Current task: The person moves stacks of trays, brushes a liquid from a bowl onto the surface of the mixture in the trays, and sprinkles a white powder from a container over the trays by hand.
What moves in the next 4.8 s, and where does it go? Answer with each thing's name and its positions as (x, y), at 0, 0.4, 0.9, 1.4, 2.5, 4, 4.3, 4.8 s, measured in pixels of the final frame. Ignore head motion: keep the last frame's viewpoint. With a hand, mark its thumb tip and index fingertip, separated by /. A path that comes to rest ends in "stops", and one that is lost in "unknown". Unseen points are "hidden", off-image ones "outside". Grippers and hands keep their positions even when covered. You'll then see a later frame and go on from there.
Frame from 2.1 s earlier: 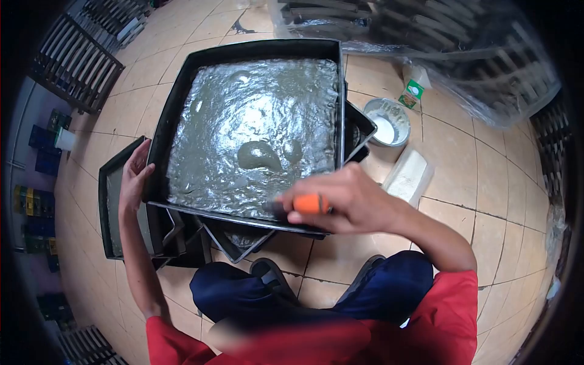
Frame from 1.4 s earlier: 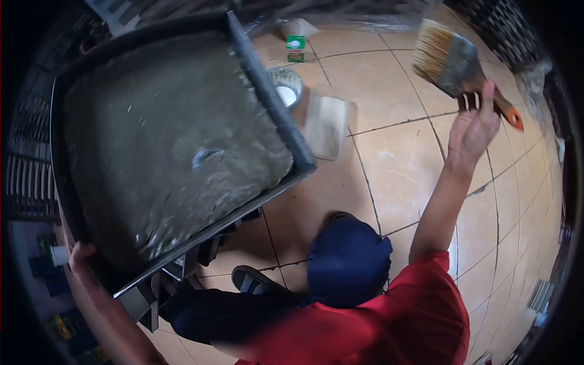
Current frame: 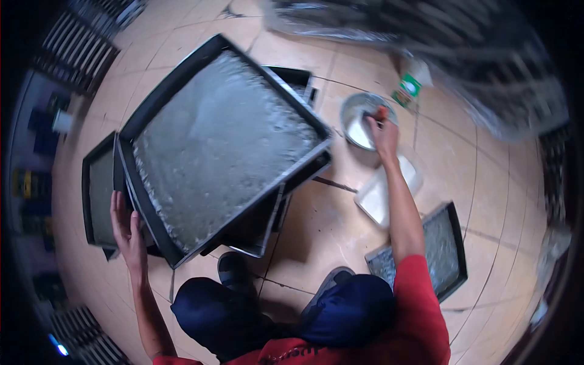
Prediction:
wide brush with orange-tipped handle: (372, 120) (414, 113) (166, 156) (152, 117) (142, 96) (162, 215) (260, 98) (318, 115)
left hand: (136, 211)/(120, 191) (144, 211)/(136, 184) (120, 213)/(113, 200) (134, 234)/(130, 225) (139, 212)/(130, 197) (142, 210)/(127, 195) (138, 212)/(122, 191) (223, 169)/(225, 140)
right hand: (370, 118)/(377, 118) (428, 109)/(428, 108) (161, 141)/(172, 133) (147, 118)/(157, 107) (137, 101)/(144, 86) (161, 221)/(174, 206) (244, 87)/(266, 80) (281, 108)/(285, 108)

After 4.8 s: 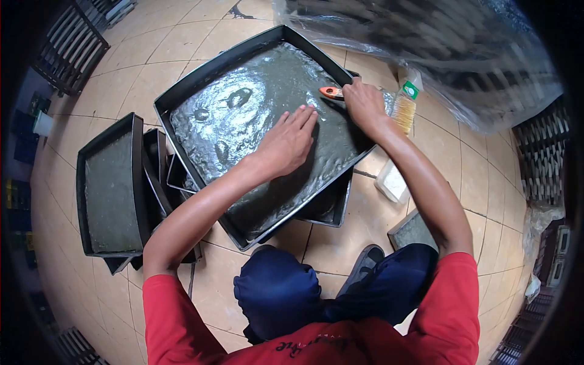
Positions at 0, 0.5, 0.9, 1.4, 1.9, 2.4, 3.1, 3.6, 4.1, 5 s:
wide brush with orange-tipped handle: (380, 102) (386, 101) (391, 98) (373, 68) (332, 98) (206, 81) (309, 137) (168, 209) (134, 220) (175, 263)
left hand: (308, 139)/(313, 112) (326, 153)/(328, 125) (335, 151)/(335, 122) (347, 119)/(344, 95) (180, 168)/(164, 142) (214, 219)/(194, 193) (299, 138)/(288, 117) (138, 243)/(113, 235) (117, 241)/(100, 233) (167, 269)/(157, 266)
right hand: (350, 95)/(351, 95) (355, 91)/(354, 89) (364, 87)/(364, 85) (369, 69)/(375, 65) (342, 105)/(324, 97) (199, 90)/(201, 79) (416, 141)/(414, 134) (389, 186)/(392, 179) (400, 178)/(398, 175) (213, 92)/(206, 94)

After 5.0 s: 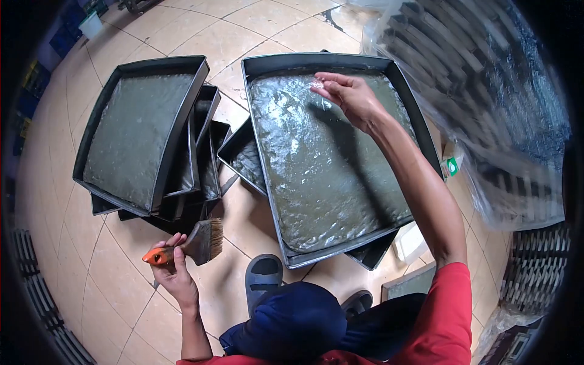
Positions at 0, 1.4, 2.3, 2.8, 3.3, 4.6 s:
wide brush with orange-tipped handle: (189, 246) (206, 234) (222, 232) (215, 253) (464, 277) (443, 266)
left hand: (177, 249)/(164, 240) (194, 235)/(183, 226) (205, 232)/(195, 219) (205, 254)/(196, 244) (492, 303)/(511, 312) (461, 265)/(463, 245)
right hand: (322, 88)/(311, 85) (399, 115)/(390, 109) (373, 192)/(354, 180) (408, 244)/(413, 239) (415, 245)/(414, 241) (404, 332)/(403, 329)

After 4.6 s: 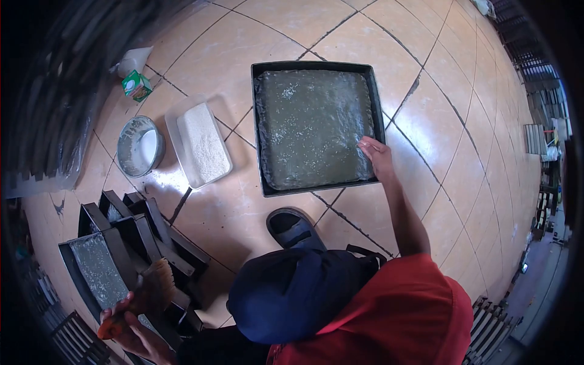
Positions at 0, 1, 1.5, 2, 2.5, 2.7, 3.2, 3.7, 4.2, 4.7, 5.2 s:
wide brush with orange-tipped handle: (143, 297) (143, 311) (139, 321) (127, 337) outside outside outside (149, 364) outside (111, 278) (121, 170)
square metal tray of gray-green mixture: (102, 274) (102, 274) (102, 274) (102, 274) (116, 296) (117, 294) (278, 138) (326, 131) (315, 88) (287, 94) (287, 94)
left hand: (124, 314)/(110, 303) (126, 331)/(109, 322) (128, 342)/(109, 333) (127, 343)/(107, 340) outside outside outside outside outside (130, 336)/(88, 330) (198, 362)/(191, 363)
right hand: (361, 145)/(357, 140) (343, 110)/(338, 106) (331, 99)/(324, 92) (183, 180)/(181, 172) (95, 245)/(80, 237) (112, 256)/(86, 244) (361, 226)/(372, 175) (354, 199)/(365, 188) (363, 138)/(381, 130) (120, 286)/(111, 270) (124, 173)/(114, 162)

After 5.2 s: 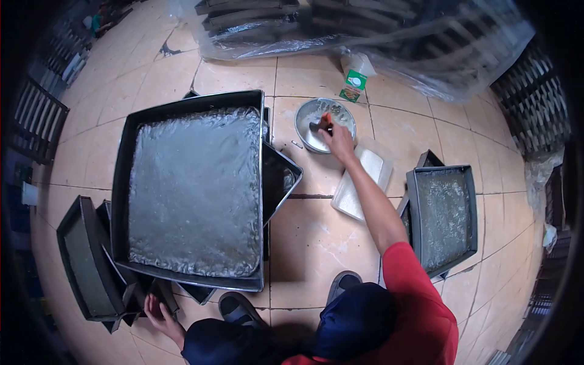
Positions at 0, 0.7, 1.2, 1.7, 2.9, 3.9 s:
wide brush with orange-tipped handle: (321, 125) (335, 140) (185, 147) (127, 228) (164, 139) (173, 119)
left hand: (159, 304)/(148, 296) (144, 276)/(137, 269) (146, 288)/(141, 280) (153, 304)/(148, 298) (124, 278)/(117, 268) (122, 270)/(115, 254)
right hand: (322, 130)/(325, 115) (335, 138)/(340, 134) (183, 142)/(199, 127) (133, 229)/(126, 223) (167, 148)/(158, 138) (165, 117)/(183, 114)

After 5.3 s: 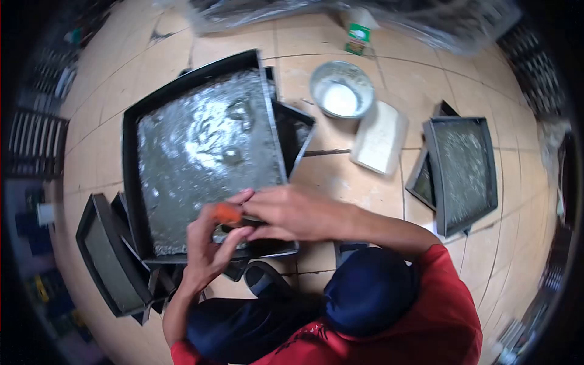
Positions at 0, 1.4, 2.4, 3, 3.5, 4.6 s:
wide brush with orange-tipped handle: (235, 219) (161, 308) (166, 296) (168, 300) (154, 305) (146, 274)
square metal tray of gray-green mixture: (208, 160) (208, 160) (208, 160) (208, 160) (208, 160) (396, 134)
left hand: (245, 231)/(231, 207) (159, 317)/(153, 317) (165, 307)/(157, 306) (167, 310)/(160, 311) (152, 317)/(143, 317) (137, 289)/(125, 290)
right hand: (256, 231)/(247, 205) (142, 126)/(143, 124) (227, 111)/(222, 110) (196, 131)/(197, 131) (161, 147)/(148, 153) (420, 257)/(428, 233)

